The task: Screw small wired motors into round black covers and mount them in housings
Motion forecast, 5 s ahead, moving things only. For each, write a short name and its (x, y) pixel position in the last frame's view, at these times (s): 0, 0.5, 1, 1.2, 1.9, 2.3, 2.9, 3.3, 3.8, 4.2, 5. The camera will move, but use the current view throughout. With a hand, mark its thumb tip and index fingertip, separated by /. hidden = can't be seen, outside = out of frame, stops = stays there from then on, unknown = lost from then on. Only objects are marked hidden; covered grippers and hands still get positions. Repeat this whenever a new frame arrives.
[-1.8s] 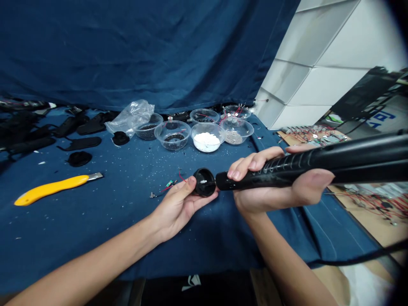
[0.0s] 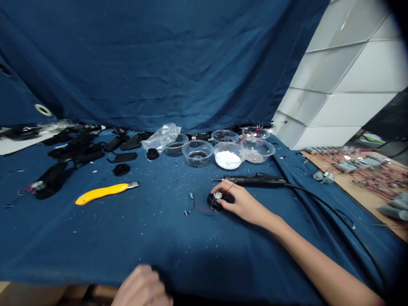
round black cover with wired motor: (216, 200) (217, 202) (214, 199) (216, 198) (222, 200) (225, 199) (224, 201) (220, 200) (218, 200) (218, 198) (219, 196)
right hand: (221, 199)/(212, 194) (212, 198)/(216, 176) (221, 199)/(203, 180) (222, 196)/(216, 165) (229, 199)/(219, 193) (227, 199)/(220, 189) (224, 195)/(221, 198) (221, 198)/(219, 198) (225, 200)/(214, 199) (225, 198)/(214, 197) (223, 195)/(216, 193)

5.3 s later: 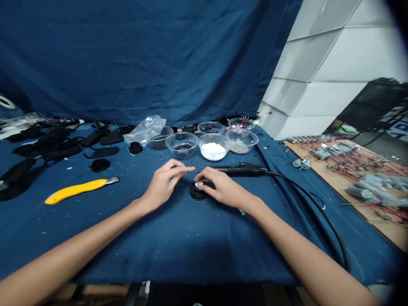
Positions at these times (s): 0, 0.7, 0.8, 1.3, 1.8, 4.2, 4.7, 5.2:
left hand: (185, 171)/(195, 167) (190, 191)/(188, 189) (191, 191)/(189, 191) (190, 196)/(194, 193) (193, 198)/(194, 195) unknown
right hand: (201, 187)/(196, 184) (198, 186)/(194, 182) (198, 186)/(195, 182) (197, 186)/(194, 182) (197, 186)/(194, 182) (210, 185)/(206, 174) (206, 195)/(198, 195) (201, 199)/(193, 190)

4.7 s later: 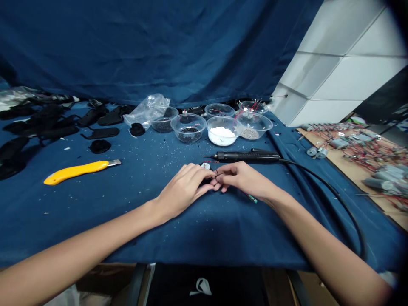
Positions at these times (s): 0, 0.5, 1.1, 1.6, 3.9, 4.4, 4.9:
black electric screwdriver: (247, 157) (247, 157) (247, 157) (247, 157) (308, 145) (300, 145) (299, 145)
left hand: (212, 187)/(213, 177) (207, 179)/(210, 176) (204, 178)/(209, 174) (203, 176)/(206, 175) unknown
right hand: (218, 180)/(209, 180) (213, 184)/(202, 174) (215, 178)/(208, 162) (217, 173)/(210, 173) (308, 128)/(311, 131) (307, 129)/(306, 135) (310, 130)/(306, 133)

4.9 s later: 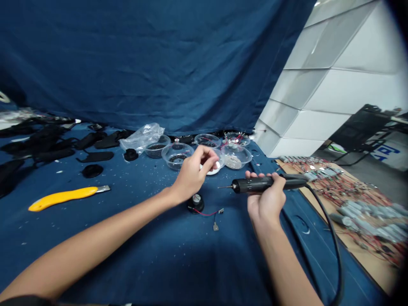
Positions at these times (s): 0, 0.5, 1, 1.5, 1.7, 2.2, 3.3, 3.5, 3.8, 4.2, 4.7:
black electric screwdriver: (268, 184) (238, 184) (237, 184) (237, 185) (237, 185) (237, 186) (236, 188) (241, 188) (242, 188) (246, 187) (246, 186)
left hand: (217, 157)/(215, 159) (190, 191)/(189, 193) (192, 191)/(188, 193) (193, 189)/(191, 192) (192, 188)/(190, 192) (195, 191)/(192, 194) (199, 214)/(194, 206) (196, 212)/(199, 202) (191, 203)/(195, 192) (188, 212)/(193, 208) (190, 208)/(195, 207)
right hand: (271, 174)/(269, 176) (242, 174)/(241, 176) (241, 173)/(240, 176) (242, 174)/(240, 177) (240, 174)/(240, 177) (241, 175)/(239, 178) (242, 178)/(240, 181) (247, 178)/(245, 181) stops

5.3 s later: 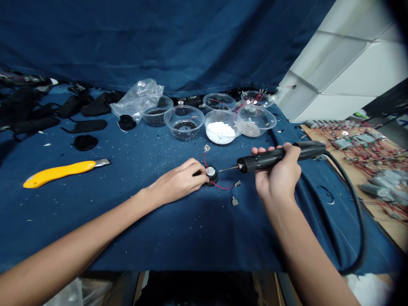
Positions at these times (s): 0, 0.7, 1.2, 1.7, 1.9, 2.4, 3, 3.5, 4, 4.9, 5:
black electric screwdriver: (277, 158) (291, 157) (289, 157) (289, 158) (293, 157) (321, 155) (326, 155) (296, 158) (271, 162) (258, 165) (258, 165)
left hand: (203, 182)/(208, 182) (210, 185)/(214, 183) (211, 185)/(214, 182) (211, 185)/(214, 183) (211, 183)/(213, 181) (214, 192)/(214, 190) (215, 188)/(213, 189) (216, 187)/(216, 186) (216, 179)/(218, 177) (215, 182)/(217, 180) (214, 181)/(216, 179)
right hand: (286, 144)/(282, 147) (293, 145)/(294, 149) (284, 148)/(290, 148) (282, 148)/(288, 149) (288, 148)/(294, 148) (325, 144)/(326, 149) (329, 145)/(329, 150) (302, 146)/(300, 151) (276, 149)/(274, 153) (265, 152)/(262, 155) (265, 152)/(262, 155)

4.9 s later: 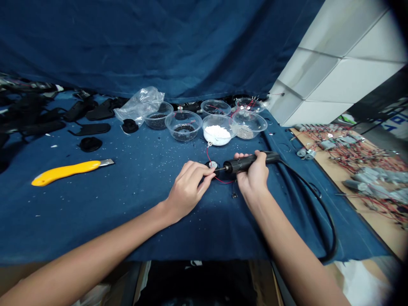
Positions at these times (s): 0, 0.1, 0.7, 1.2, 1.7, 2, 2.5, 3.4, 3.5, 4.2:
black electric screwdriver: (251, 162) (251, 162) (251, 161) (250, 162) (252, 161) (252, 162) (257, 162) (274, 156) stops
right hand: (256, 151)/(254, 154) (256, 151)/(254, 153) (256, 151)/(255, 154) (254, 151)/(253, 155) (256, 152)/(255, 154) (257, 152)/(256, 154) (262, 151)/(260, 154) (277, 146)/(277, 150) (279, 146)/(279, 150) (274, 145)/(277, 150)

